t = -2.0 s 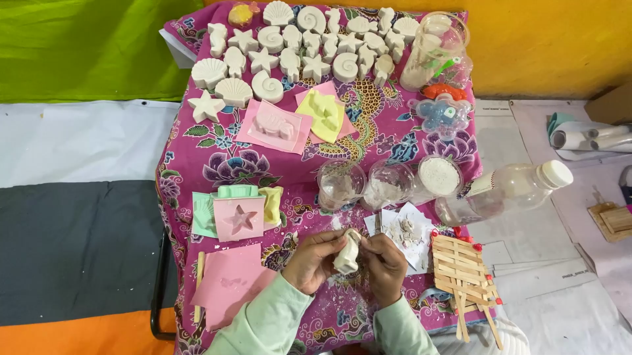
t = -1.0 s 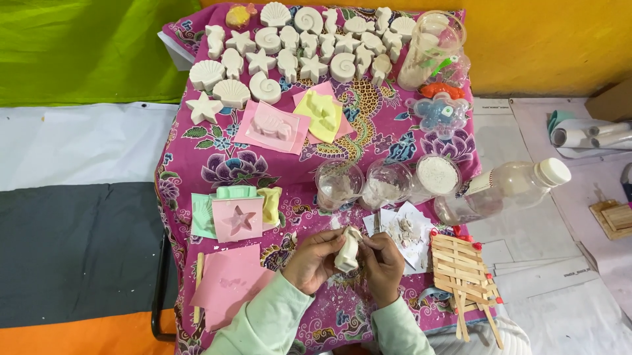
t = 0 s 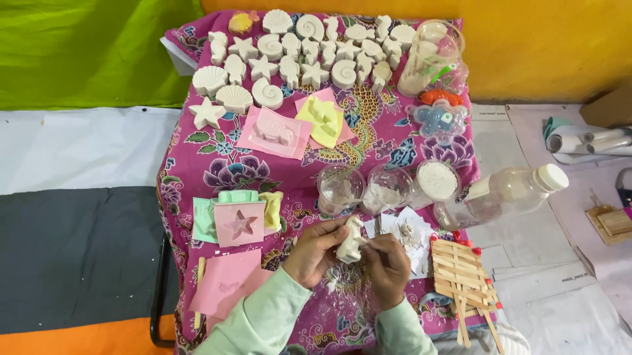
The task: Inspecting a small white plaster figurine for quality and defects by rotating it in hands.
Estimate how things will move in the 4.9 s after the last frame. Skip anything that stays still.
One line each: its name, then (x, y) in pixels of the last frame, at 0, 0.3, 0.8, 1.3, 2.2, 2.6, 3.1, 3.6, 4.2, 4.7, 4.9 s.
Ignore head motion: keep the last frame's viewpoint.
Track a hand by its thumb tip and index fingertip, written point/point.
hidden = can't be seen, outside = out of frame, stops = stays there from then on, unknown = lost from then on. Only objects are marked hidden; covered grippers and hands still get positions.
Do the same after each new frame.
white plaster seahorse figurine: (351, 242) (340, 218) (327, 223) (330, 224) (332, 226) (334, 229) (331, 227) (328, 236) (332, 234) stops
small thin scraping stick: (363, 242) (364, 223) (345, 235) (340, 237) (343, 235) (343, 237) (354, 234) (367, 235) (341, 249) (340, 251) (347, 246)
left hand: (345, 229)/(355, 218) (335, 222)/(343, 199) (323, 233)/(326, 201) (324, 233)/(330, 204) (324, 232)/(331, 207) (326, 235)/(335, 211) (327, 238)/(331, 206) (332, 252)/(334, 219) (324, 242)/(335, 212) (328, 245)/(342, 219) (327, 243)/(339, 215)
right hand: (364, 248)/(367, 246) (365, 233)/(367, 225) (350, 241)/(352, 238) (342, 242)/(344, 241) (346, 241)/(349, 242) (345, 246)/(344, 244) (358, 241)/(362, 237) (368, 236)/(372, 233) (351, 254)/(350, 253) (343, 260)/(344, 256) (352, 256)/(356, 254)

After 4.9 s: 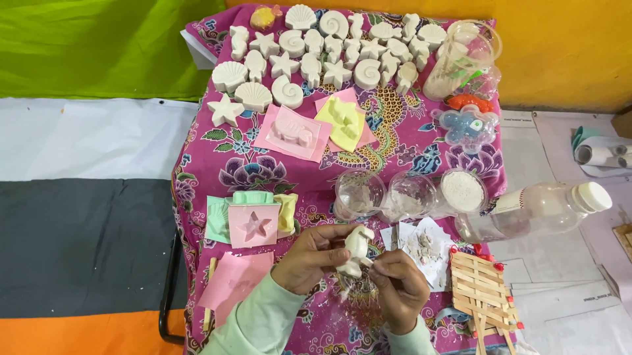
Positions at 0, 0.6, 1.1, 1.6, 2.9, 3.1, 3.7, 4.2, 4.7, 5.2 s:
small thin scraping stick: (366, 261) (360, 264) (361, 263) (361, 262) (372, 244) (371, 244) (372, 242) (366, 243) (375, 244) (368, 243)
left hand: (346, 257)/(359, 227) (346, 255)/(361, 229) (347, 256)/(361, 227) (349, 254)/(360, 227) (353, 259)/(367, 233) (354, 260)/(367, 233) (349, 247)/(366, 225) (351, 245)/(365, 237) stops
right hand: (371, 272)/(376, 271) (364, 274)/(365, 271) (364, 274)/(367, 275) (367, 270)/(367, 270) (375, 255)/(376, 256) (377, 253)/(377, 255) (377, 252)/(380, 256) (371, 253)/(372, 255) (380, 251)/(384, 257) (375, 251)/(376, 252)

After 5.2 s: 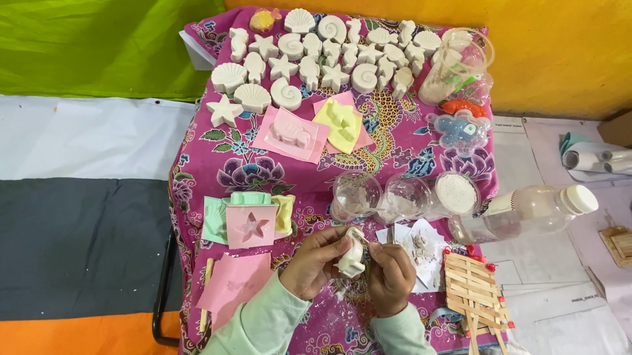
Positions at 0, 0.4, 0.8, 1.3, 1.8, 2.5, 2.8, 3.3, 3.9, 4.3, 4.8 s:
left hand: (348, 241)/(359, 231) (349, 244)/(361, 235) (348, 241)/(357, 230) (350, 246)/(362, 237) (346, 243)/(359, 232) (341, 237)/(354, 229) (346, 241)/(352, 223) (351, 250)/(352, 223) (343, 239)/(348, 221) (341, 236)/(349, 223) (345, 242)/(354, 228)

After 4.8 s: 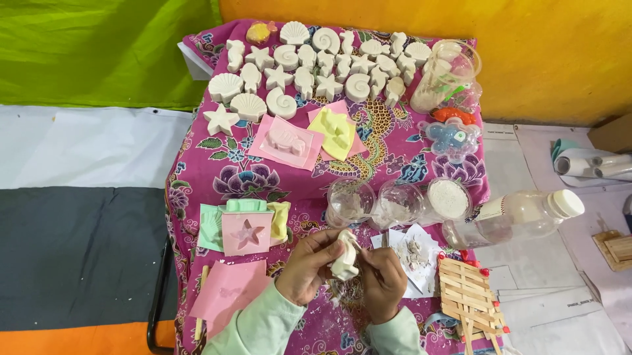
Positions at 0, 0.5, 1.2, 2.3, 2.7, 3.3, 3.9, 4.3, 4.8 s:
white plaster seahorse figurine: (345, 255) (343, 253) (344, 255) (343, 255) (346, 257) (351, 261) stops
small thin scraping stick: (357, 246) (354, 244) (364, 252) (361, 250) (388, 257) (377, 256) (366, 255) (371, 262) (366, 257)
left hand: (341, 246)/(350, 232) (338, 243)/(347, 231) (337, 243)/(354, 229) (337, 241)/(353, 230) (345, 251)/(357, 230) (353, 262)/(359, 235) stops
right hand: (360, 256)/(361, 256) (358, 253)/(361, 257) (367, 262)/(370, 258) (366, 258)/(367, 253) (389, 267)/(392, 249) (390, 272)/(382, 260) (375, 268)/(375, 261) (376, 269)/(376, 268) (372, 264)/(373, 263)

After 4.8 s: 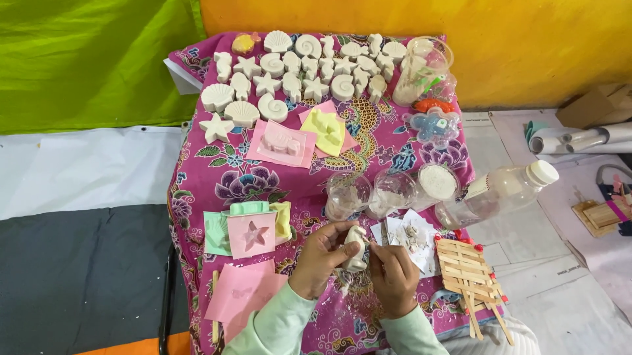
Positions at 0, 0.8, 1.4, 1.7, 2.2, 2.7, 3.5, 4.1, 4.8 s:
white plaster seahorse figurine: (354, 248) (353, 251) (353, 251) (352, 250) (350, 250) (354, 253) (357, 258) stops
small thin scraping stick: (367, 241) (364, 241) (363, 242) (362, 242) (366, 241) (370, 241) (373, 239) (375, 243) (388, 239)
left hand: (358, 249)/(357, 223) (356, 252)/(357, 225) (357, 253)/(357, 226) (352, 246)/(356, 226) (348, 240)/(359, 224) (355, 250)/(361, 227) (360, 256)/(367, 233) (358, 259)/(367, 236) (363, 261)/(370, 239)
right hand: (374, 246)/(375, 244) (369, 251)/(368, 242) (374, 253)/(370, 245) (367, 250)/(367, 244) (380, 248)/(384, 244) (370, 247)/(368, 237) (376, 248)/(374, 240) (378, 252)/(375, 243) (388, 246)/(375, 238)

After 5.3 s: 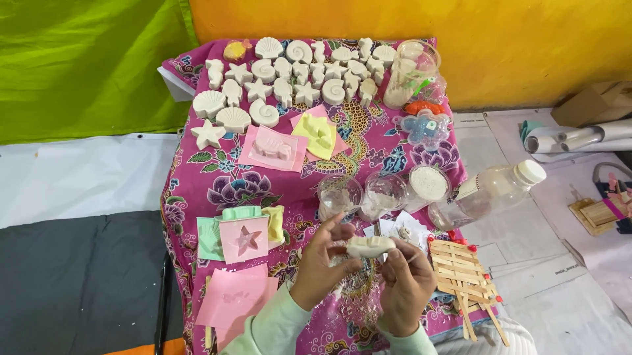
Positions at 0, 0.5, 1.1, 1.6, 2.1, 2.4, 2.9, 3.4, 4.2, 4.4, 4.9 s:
white plaster seahorse figurine: (369, 247) (348, 238) (347, 238) (350, 245) (351, 245) (350, 246) (352, 249) (354, 253) (356, 254) (357, 255) (359, 263)
small thin scraping stick: (385, 248) (388, 259) (367, 247) (364, 241) (361, 244) (361, 243) (361, 241) (365, 251) (362, 250) (371, 248) (391, 245)
left hand: (363, 269)/(344, 212) (329, 236)/(337, 226) (334, 237)/(342, 229) (339, 240)/(349, 235) (340, 242)/(349, 232) (339, 240)/(349, 233) (343, 243)/(352, 234) (347, 249)/(355, 231) (349, 250)/(359, 236) (350, 252)/(357, 230) (356, 267)/(362, 238)
right hand: (396, 252)/(395, 240) (380, 268)/(373, 241) (367, 261)/(368, 241) (369, 256)/(367, 242) (365, 259)/(364, 246) (364, 258)/(365, 244) (368, 256)/(368, 242) (369, 260)/(370, 250) (369, 259)/(368, 244) (368, 248)/(367, 245) (385, 254)/(369, 239)

